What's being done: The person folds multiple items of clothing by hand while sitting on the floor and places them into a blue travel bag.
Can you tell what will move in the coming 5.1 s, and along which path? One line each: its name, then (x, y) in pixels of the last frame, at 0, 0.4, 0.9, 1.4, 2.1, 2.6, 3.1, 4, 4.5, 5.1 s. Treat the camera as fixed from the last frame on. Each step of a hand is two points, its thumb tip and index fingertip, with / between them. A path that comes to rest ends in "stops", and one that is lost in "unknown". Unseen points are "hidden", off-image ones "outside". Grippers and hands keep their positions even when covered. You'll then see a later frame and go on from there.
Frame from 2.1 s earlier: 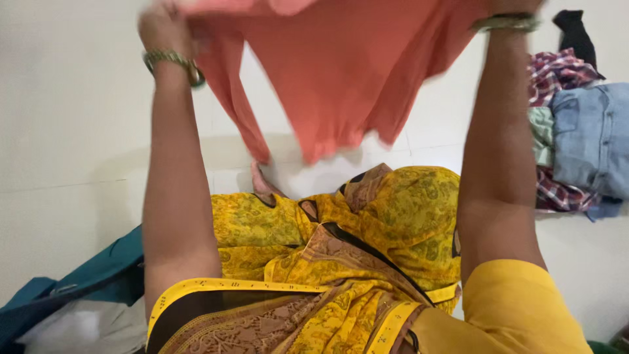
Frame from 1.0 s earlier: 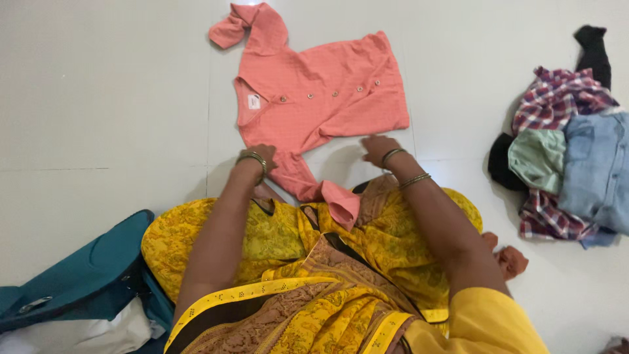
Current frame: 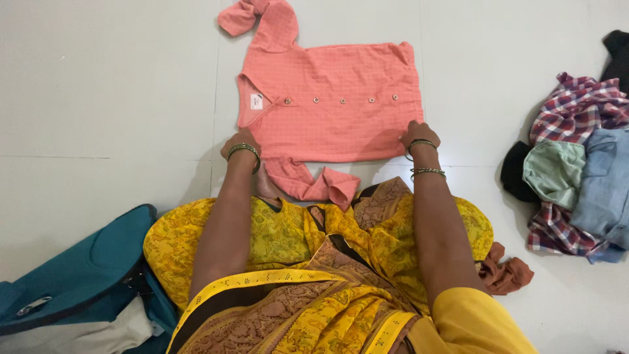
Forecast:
coral pink buttoned long-sleeve top: (329, 102) (325, 100) (342, 106) (350, 88) (342, 62) (346, 69) (347, 70) (343, 81) (322, 122) (318, 134)
left hand: (253, 143)/(246, 136) (259, 147)/(249, 149) (222, 111)/(217, 108) (47, 15)/(35, 50) (271, 148)/(252, 138) (270, 159)/(269, 158) outside (271, 147)/(274, 136) (253, 155)/(243, 147) (254, 157)/(251, 151)
right hand: (400, 136)/(412, 130) (402, 138)/(424, 128) (484, 94)/(484, 94) outside (357, 173)/(355, 154) (316, 204)/(301, 192) (302, 200)/(300, 193) (286, 190)/(279, 183) (331, 178)/(324, 171) (384, 151)/(393, 153)

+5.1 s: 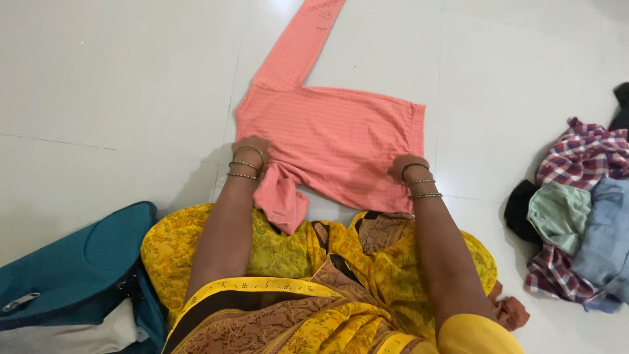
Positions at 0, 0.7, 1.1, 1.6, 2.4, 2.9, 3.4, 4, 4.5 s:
coral pink buttoned long-sleeve top: (329, 143) (336, 127) (342, 123) (344, 124) (344, 115) (347, 120) (345, 129) (351, 115) (343, 114)
left hand: (265, 156)/(263, 150) (261, 128)/(252, 118) (278, 156)/(265, 162) (277, 153)/(270, 161) (274, 139)/(264, 145) (279, 148)/(269, 147) (251, 160)/(247, 147) (271, 112)/(261, 88) (262, 145)/(259, 139)
right hand: (390, 169)/(398, 173) (388, 122)/(400, 102) (435, 160)/(445, 168) (416, 167)/(426, 175) (418, 167)/(427, 167) (438, 159)/(440, 160) (448, 179)/(449, 181) (432, 136)/(445, 131) (377, 138)/(375, 132)

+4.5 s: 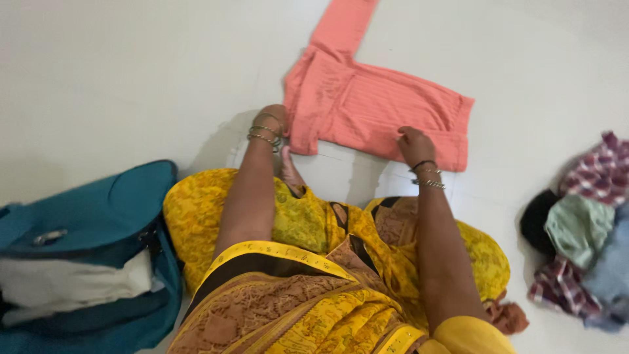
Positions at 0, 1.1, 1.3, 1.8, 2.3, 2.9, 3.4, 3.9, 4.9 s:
coral pink buttoned long-sleeve top: (371, 108) (356, 112) (359, 118) (365, 119) (363, 114) (366, 114) (361, 115) (365, 112) (356, 113)
left hand: (285, 129)/(282, 122) (314, 108)/(312, 109) (324, 117)/(322, 123) (308, 125)/(310, 135) (303, 121)/(296, 127) (325, 123)/(325, 119) (348, 134)/(346, 121) (341, 134)/(338, 113) (326, 123)/(318, 104)
right hand: (401, 137)/(400, 131) (414, 86)/(425, 55) (437, 84)/(456, 44) (434, 143)/(447, 141) (447, 150)/(459, 141) (419, 141)/(422, 131) (372, 132)/(373, 126) (360, 128)/(376, 115) (368, 127)/(380, 114)

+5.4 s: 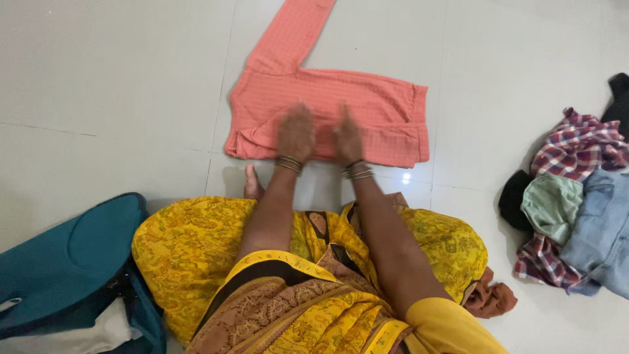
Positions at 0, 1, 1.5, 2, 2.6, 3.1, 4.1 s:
left hand: (309, 135)/(302, 113) (324, 143)/(315, 118) (301, 123)/(281, 101) (288, 119)/(266, 101) (319, 135)/(307, 110) (273, 124)/(250, 110) (311, 135)/(301, 113)
right hand: (333, 131)/(338, 118) (320, 143)/(326, 121) (363, 130)/(385, 116) (366, 125)/(384, 114) (317, 134)/(322, 112) (383, 134)/(403, 126) (332, 131)/(342, 112)

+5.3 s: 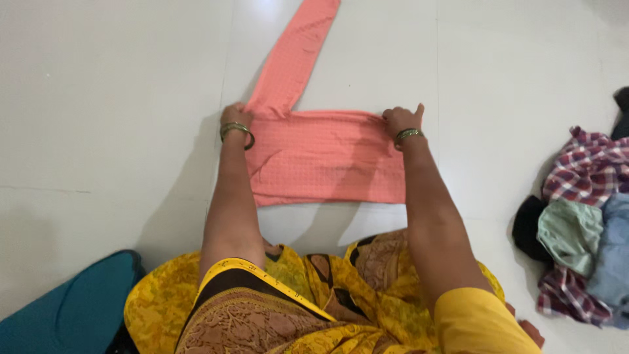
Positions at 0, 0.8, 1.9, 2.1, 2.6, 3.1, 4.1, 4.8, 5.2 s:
coral pink buttoned long-sleeve top: (322, 154) (336, 178) (334, 186) (330, 185) (330, 183) (332, 189) (334, 190) (334, 178) (333, 184)
left hand: (252, 113)/(245, 107) (245, 200)/(251, 189) (278, 157)/(273, 154) (284, 224)/(278, 214) (272, 171)/(259, 170) (266, 161)/(260, 163) (280, 198)/(276, 193) (253, 167)/(256, 166) (295, 177)/(286, 172)
right hand: (389, 120)/(386, 119) (425, 187)/(422, 187) (353, 191)/(347, 183) (352, 190)/(345, 181) (349, 194)/(345, 182) (345, 191)/(342, 178) (463, 153)/(491, 135) (425, 166)/(441, 160) (424, 169)/(445, 160)

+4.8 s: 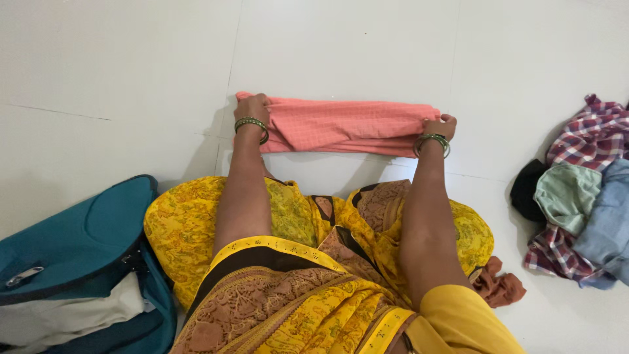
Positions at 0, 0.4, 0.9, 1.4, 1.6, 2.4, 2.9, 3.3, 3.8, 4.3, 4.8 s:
coral pink buttoned long-sleeve top: (339, 126) (338, 130) (337, 129) (327, 130) (328, 131) (337, 122) (339, 127) stops
left hand: (265, 108)/(268, 107) (303, 117)/(295, 112) (309, 148)/(310, 139) (324, 129)/(324, 110) (322, 132)/(319, 111) (269, 114)/(261, 106) (309, 147)/(309, 140) (294, 147)/(294, 145) (261, 108)/(263, 105) (258, 91)/(261, 91) (301, 129)/(301, 124)
right hand: (426, 121)/(442, 116) (425, 122)/(446, 114) (429, 129)/(443, 120) (322, 130)/(325, 117) (329, 117)/(344, 103) (428, 115)/(432, 105) (391, 135)/(391, 132) (397, 129)/(396, 130) (412, 129)/(427, 124) (414, 133)/(420, 134) (417, 120)/(423, 112)

